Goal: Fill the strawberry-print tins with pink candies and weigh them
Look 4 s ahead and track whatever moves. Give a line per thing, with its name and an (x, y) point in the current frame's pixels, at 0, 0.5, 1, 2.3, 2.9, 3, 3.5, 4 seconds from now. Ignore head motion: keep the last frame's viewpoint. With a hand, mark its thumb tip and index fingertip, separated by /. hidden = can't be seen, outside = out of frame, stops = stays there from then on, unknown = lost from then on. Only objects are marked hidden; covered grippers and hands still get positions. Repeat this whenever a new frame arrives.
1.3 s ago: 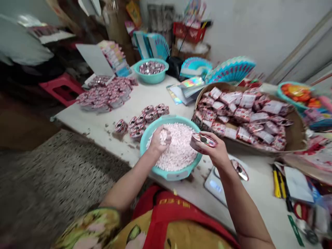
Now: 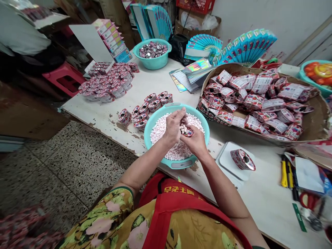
strawberry-print tin: (243, 160) (243, 160) (243, 160) (225, 155) (228, 179) (231, 180) (267, 207) (261, 205)
strawberry-print tin: (187, 131) (181, 131) (189, 143) (241, 160) stops
left hand: (185, 105)/(184, 117) (192, 113)/(188, 116) (177, 110)/(176, 113) (224, 160)/(218, 161) (222, 155)/(227, 169) (225, 159)/(229, 171) (190, 135)/(190, 134) (232, 154)/(233, 157)
right hand: (178, 134)/(180, 127) (176, 134)/(180, 129) (190, 150)/(194, 140) (235, 162)/(247, 154) (225, 184)/(228, 176) (228, 189)/(231, 178) (255, 208)/(268, 201) (253, 205)/(266, 202)

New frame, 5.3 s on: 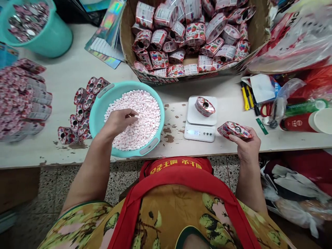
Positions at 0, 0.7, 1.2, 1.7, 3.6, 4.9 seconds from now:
strawberry-print tin: (235, 131) (240, 137) (239, 133) (238, 134) (177, 89) (107, 75)
strawberry-print tin: (205, 107) (205, 107) (205, 107) (205, 107) (135, 74) (95, 85)
left hand: (139, 120)/(138, 118) (205, 104)/(207, 105) (195, 89)/(194, 90) (189, 101)/(195, 104) (134, 72)/(138, 75) (132, 110)/(128, 105)
right hand: (227, 135)/(238, 128) (234, 139)/(244, 133) (232, 137)/(243, 130) (232, 137)/(242, 131) (153, 98)/(158, 83) unknown

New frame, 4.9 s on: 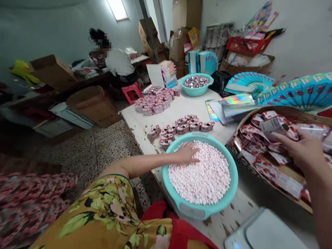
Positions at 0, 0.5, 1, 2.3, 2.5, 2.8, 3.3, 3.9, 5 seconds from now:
strawberry-print tin: hidden (235, 181) (212, 175) (213, 170) (212, 170) (215, 172) (218, 174) (288, 236) (281, 245)
left hand: (199, 159)/(198, 151) (211, 167)/(206, 161) (208, 140)/(209, 148) (224, 149)/(214, 149) (222, 145)/(215, 149) (226, 146)/(219, 150) (232, 147)/(225, 154) (206, 165)/(203, 159) (194, 146)/(195, 152)

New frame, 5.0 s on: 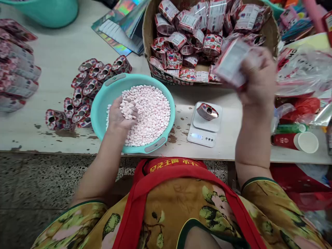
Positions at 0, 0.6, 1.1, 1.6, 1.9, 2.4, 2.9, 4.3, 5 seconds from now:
strawberry-print tin: (207, 111) (207, 111) (207, 111) (207, 111) (207, 111) (207, 111) hidden (190, 98) (167, 100)
strawberry-print tin: (236, 64) (145, 103) (145, 100) (146, 101) (147, 101) (150, 102) (208, 113) (214, 113) (214, 114)
left hand: (120, 95)/(126, 101) (92, 60)/(112, 77) (111, 56)/(120, 79) (127, 61)/(127, 77) (129, 63)/(128, 75) (138, 59)/(139, 75) (139, 110)/(140, 107) (189, 102)/(187, 92) (158, 88)/(162, 90)
right hand: (240, 59)/(240, 52) (134, 111)/(132, 101) (135, 109)/(135, 99) unknown

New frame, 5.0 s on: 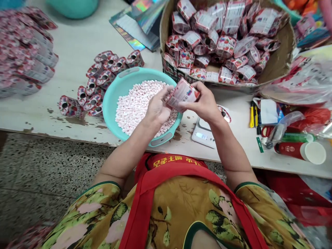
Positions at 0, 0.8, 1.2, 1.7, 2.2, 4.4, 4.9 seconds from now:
strawberry-print tin: (182, 95) (183, 103) (253, 125) (257, 146) (262, 144) (82, 82) (82, 82)
left hand: (172, 85)/(175, 88) (170, 91)/(172, 88) (171, 101)/(168, 104) (224, 115)/(225, 118) (186, 97)/(186, 98) unknown
right hand: (178, 106)/(187, 93) (181, 112)/(184, 100) (237, 129)/(250, 122) (242, 146)/(254, 145) (247, 145)/(260, 141) (243, 130)/(247, 128) (243, 137)/(247, 135)

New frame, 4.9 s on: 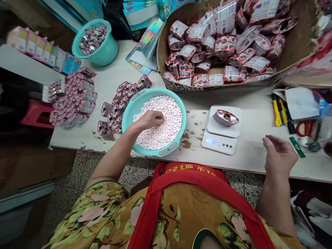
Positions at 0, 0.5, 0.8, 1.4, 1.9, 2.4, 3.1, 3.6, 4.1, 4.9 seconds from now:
strawberry-print tin: (226, 118) (226, 118) (226, 118) (226, 118) (229, 121) (226, 135) (224, 137) (216, 133) (216, 131) (102, 139)
left hand: (165, 123)/(164, 123) (216, 115)/(217, 117) (228, 118)/(234, 120) (208, 109)/(211, 109) (225, 120)/(232, 115) (205, 112)/(215, 116) (210, 123)/(209, 125) (210, 130)/(214, 133) (212, 121)/(215, 124) (112, 135)/(108, 143)
right hand: (263, 139)/(270, 136) (258, 137)/(263, 135) (265, 143)/(270, 143) (258, 141)/(262, 140) (253, 140)/(260, 137) (219, 141)/(223, 131) (217, 145)/(222, 134) (207, 140)/(210, 131) (207, 138)/(211, 128) (208, 74)/(211, 64)

